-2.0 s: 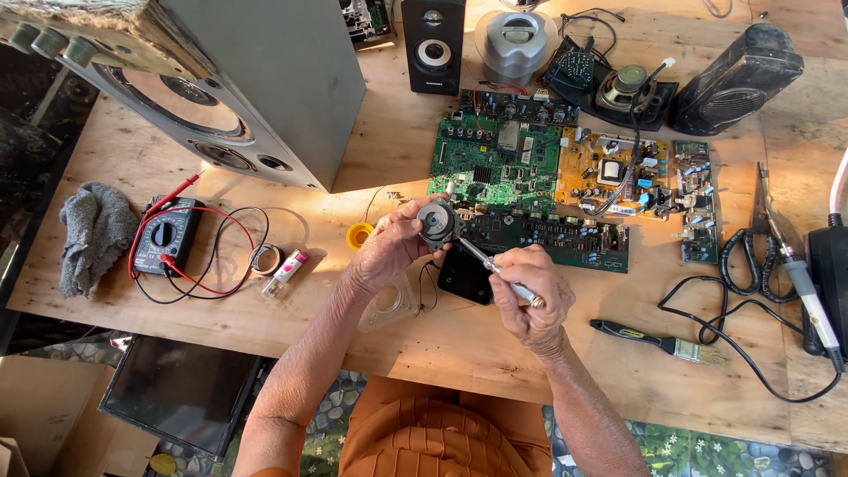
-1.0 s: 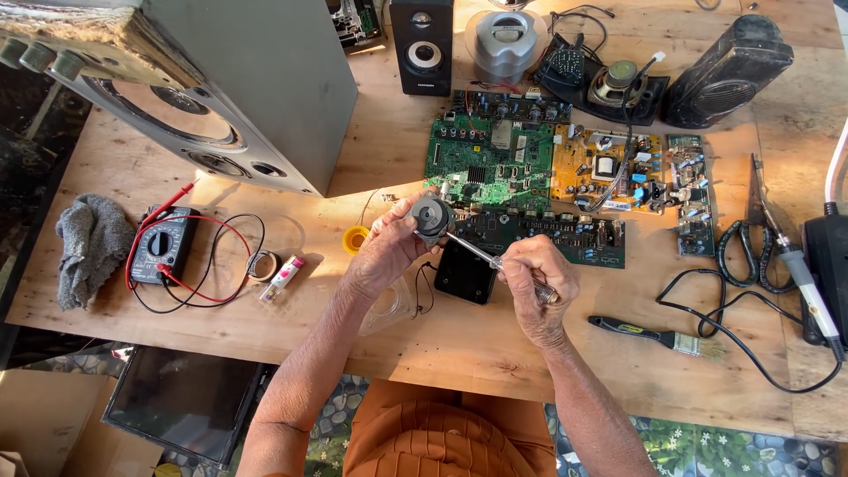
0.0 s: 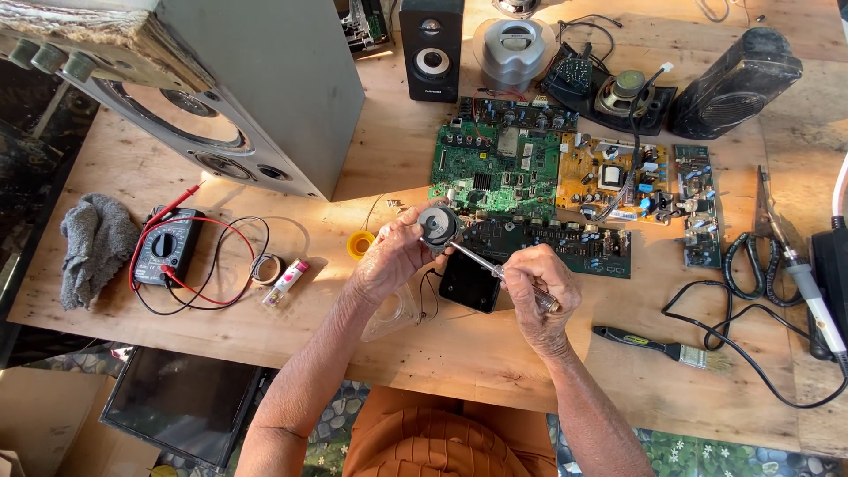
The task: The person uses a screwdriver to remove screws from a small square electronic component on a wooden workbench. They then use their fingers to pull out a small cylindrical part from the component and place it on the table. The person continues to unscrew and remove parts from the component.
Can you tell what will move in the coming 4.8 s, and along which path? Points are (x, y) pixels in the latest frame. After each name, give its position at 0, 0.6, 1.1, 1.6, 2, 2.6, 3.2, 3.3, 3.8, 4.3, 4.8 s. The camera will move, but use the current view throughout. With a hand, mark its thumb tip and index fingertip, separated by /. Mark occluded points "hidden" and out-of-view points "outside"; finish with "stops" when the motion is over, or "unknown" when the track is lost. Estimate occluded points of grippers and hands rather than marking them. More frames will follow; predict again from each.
left hand: (420, 226)/(439, 196) (420, 225)/(442, 198) (421, 224)/(444, 200) (422, 225)/(443, 199) (422, 224)/(443, 199) (421, 222)/(444, 207) (420, 224)/(448, 203) (421, 225)/(448, 204) (419, 226)/(444, 206) (418, 229)/(449, 206) (419, 231)/(453, 207)
right hand: (508, 264)/(508, 278) (511, 262)/(510, 276) (510, 263)/(508, 278) (511, 263)/(509, 278) (514, 261)/(514, 276) (521, 257)/(521, 275) (523, 251)/(516, 274) (524, 251)/(517, 271) (526, 250)/(518, 271) (524, 252)/(517, 271) (518, 256)/(513, 275)

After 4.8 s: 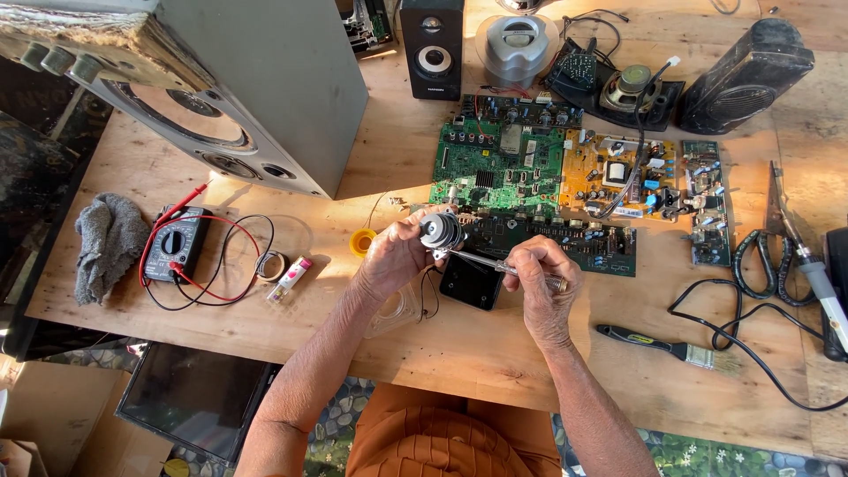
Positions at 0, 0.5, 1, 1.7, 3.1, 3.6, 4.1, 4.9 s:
small round metal speaker driver: (440, 232) (440, 231) (439, 232) (440, 232) (441, 225) (444, 243) (455, 256) (452, 252)
clear-handled screwdriver: (509, 269) (509, 268) (510, 269) (514, 267) (529, 262) (547, 255) (544, 249) (532, 262)
left hand: (419, 227)/(454, 204) (419, 227)/(453, 204) (419, 228)/(453, 204) (420, 228)/(450, 205) (427, 237)/(441, 196) (452, 270)/(440, 208) (471, 288)/(459, 224) (464, 282)/(456, 225)
right hand: (517, 252)/(512, 271) (516, 250)/(512, 270) (518, 251)/(513, 271) (527, 247)/(520, 267) (543, 241)/(532, 263) (570, 232)/(560, 250) (566, 228)/(560, 249) (549, 248)/(544, 264)

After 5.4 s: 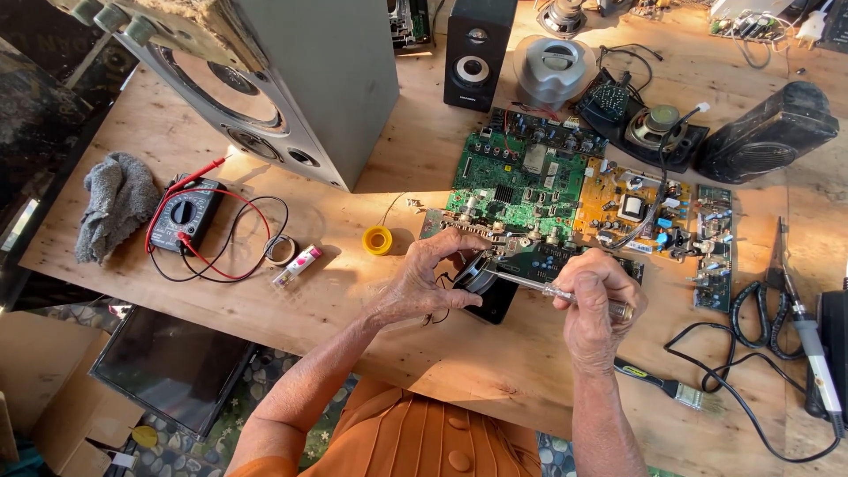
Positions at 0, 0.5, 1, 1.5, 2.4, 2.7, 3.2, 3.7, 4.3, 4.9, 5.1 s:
small round metal speaker driver: (477, 272) (480, 274) (482, 270) (467, 262) (455, 252) (451, 250) (451, 251) stops
clear-handled screwdriver: (556, 293) (577, 303) (578, 339) (558, 309) (530, 318) (529, 309) (524, 303) (523, 302) (516, 311) (526, 307) (525, 307)
left hand: (486, 304)/(485, 249) (492, 302)/(489, 249) (491, 297)/(488, 248) (471, 286)/(462, 247) (465, 257)/(455, 240) (454, 248)/(447, 239) (453, 246)/(451, 239) (452, 245)/(452, 238) (454, 249)/(452, 241) stops
right hand: (579, 272)/(564, 294) (611, 301)/(591, 309) (566, 345)/(589, 336) (565, 314)/(572, 307) (541, 313)/(542, 316) (533, 307)/(537, 307) (525, 301)/(529, 301) (525, 301)/(529, 301) (506, 311)/(520, 310) (529, 305)/(534, 306) (527, 307)/(533, 307)

